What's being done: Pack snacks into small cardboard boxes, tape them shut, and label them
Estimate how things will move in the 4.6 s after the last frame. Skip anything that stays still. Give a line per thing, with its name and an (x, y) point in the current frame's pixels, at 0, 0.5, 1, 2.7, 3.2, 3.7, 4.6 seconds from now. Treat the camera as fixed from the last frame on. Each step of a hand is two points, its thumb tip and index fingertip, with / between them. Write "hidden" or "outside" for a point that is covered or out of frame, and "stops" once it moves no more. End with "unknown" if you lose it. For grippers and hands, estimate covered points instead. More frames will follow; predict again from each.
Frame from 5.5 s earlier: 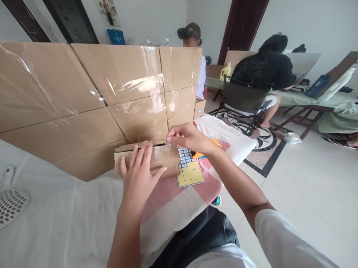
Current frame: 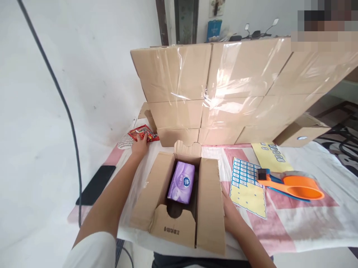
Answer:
small brown cardboard box: (182, 197) (178, 198) (172, 194) hidden (190, 160) stops
orange and blue tape dispenser: (292, 185) (292, 185) (292, 185) (292, 185) (271, 172) (272, 163) (288, 172)
left hand: (153, 141)/(147, 134) (136, 237)/(162, 193) unknown
right hand: (208, 205)/(205, 182) (197, 199)/(188, 186) (195, 170)/(202, 141) (289, 193)/(285, 192) (287, 176)/(287, 183) (282, 166)/(284, 174) (306, 169)/(307, 173)

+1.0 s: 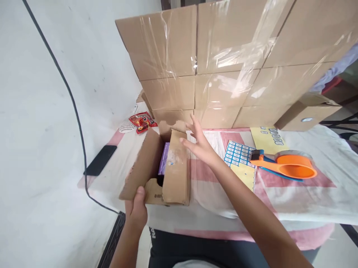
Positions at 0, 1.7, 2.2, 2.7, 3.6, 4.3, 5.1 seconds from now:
small brown cardboard box: (162, 167) hidden (181, 138) (181, 138) (181, 138) (181, 138) (176, 143)
orange and blue tape dispenser: (285, 165) (285, 165) (265, 152) (266, 144) (285, 154) (284, 149) (284, 149)
right hand: (181, 143)/(191, 117) (278, 168)/(275, 169) (277, 152)/(277, 160) (273, 142)/(274, 150) (303, 148)/(304, 153) (221, 143)/(223, 149) (168, 128)/(172, 133)

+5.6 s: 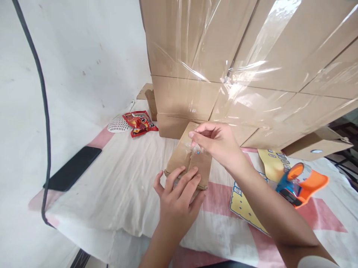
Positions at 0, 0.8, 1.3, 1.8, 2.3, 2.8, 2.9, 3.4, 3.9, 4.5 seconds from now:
small brown cardboard box: (190, 158) (198, 154) (198, 154) (204, 155) (208, 154) (210, 155) (209, 157) (209, 159) (269, 164) outside
left hand: (204, 185)/(201, 179) (222, 190)/(229, 178) (224, 198)/(233, 193) (213, 194)/(223, 191) (202, 180)/(206, 168) (203, 180)/(205, 173) (204, 180)/(205, 170) (208, 180)/(202, 171) (253, 221)/(237, 184) outside
right hand: (187, 133)/(195, 141) (215, 156)/(217, 160) (206, 158)/(198, 160) (220, 156)/(218, 161) (223, 160)/(225, 170) (223, 163)/(226, 156) (224, 164)/(224, 154) (231, 170)/(225, 147) (294, 235)/(317, 187) outside

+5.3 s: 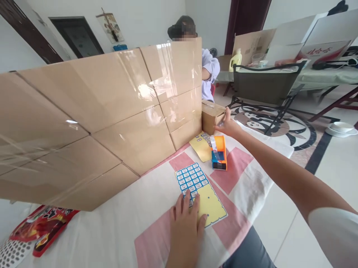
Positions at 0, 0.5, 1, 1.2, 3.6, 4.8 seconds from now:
small brown cardboard box: (2, 203) (2, 203) (2, 203) (2, 203) outside outside
orange and blue tape dispenser: (219, 152) (219, 152) (218, 158) (212, 155) stops
yellow sheet of blue labels: (200, 195) (197, 201) (198, 205) (199, 207) (197, 187) (197, 187)
left hand: (199, 212)/(198, 195) (202, 215)/(199, 200) (202, 219)/(199, 206) (202, 222)/(199, 211) outside unknown
right hand: (213, 128)/(225, 113) (233, 150)/(229, 142) (225, 158)/(223, 145) (217, 155)/(221, 142) (218, 188)/(209, 183) (148, 264)/(140, 219)

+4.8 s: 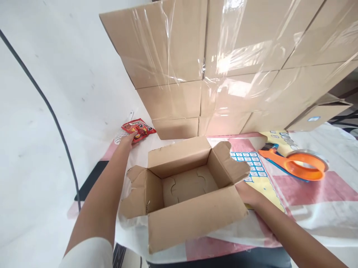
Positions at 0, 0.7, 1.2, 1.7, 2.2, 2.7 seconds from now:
small brown cardboard box: (187, 190) (189, 188) (198, 196) stops
yellow sheet of blue labels: (255, 175) (255, 175) (250, 180) (256, 185) (265, 219) (250, 209)
right hand: (215, 194)/(206, 165) (219, 195)/(214, 164) (251, 190)/(268, 170) (266, 190)/(262, 184) (285, 219)/(297, 233) (258, 209)/(257, 208)

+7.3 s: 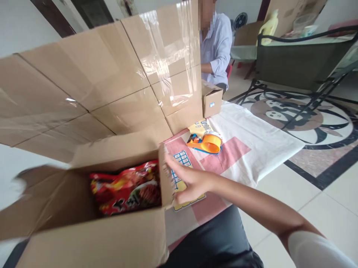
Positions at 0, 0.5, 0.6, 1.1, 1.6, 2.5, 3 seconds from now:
small brown cardboard box: (106, 201) (112, 200) (110, 199) (107, 214) (107, 207) (112, 210) (123, 183)
right hand: (169, 204)/(157, 149) (177, 186)/(167, 167) (208, 160)/(207, 151) (145, 186)/(139, 191) (137, 189)/(133, 160) (157, 176)/(149, 170) (198, 139)/(201, 143)

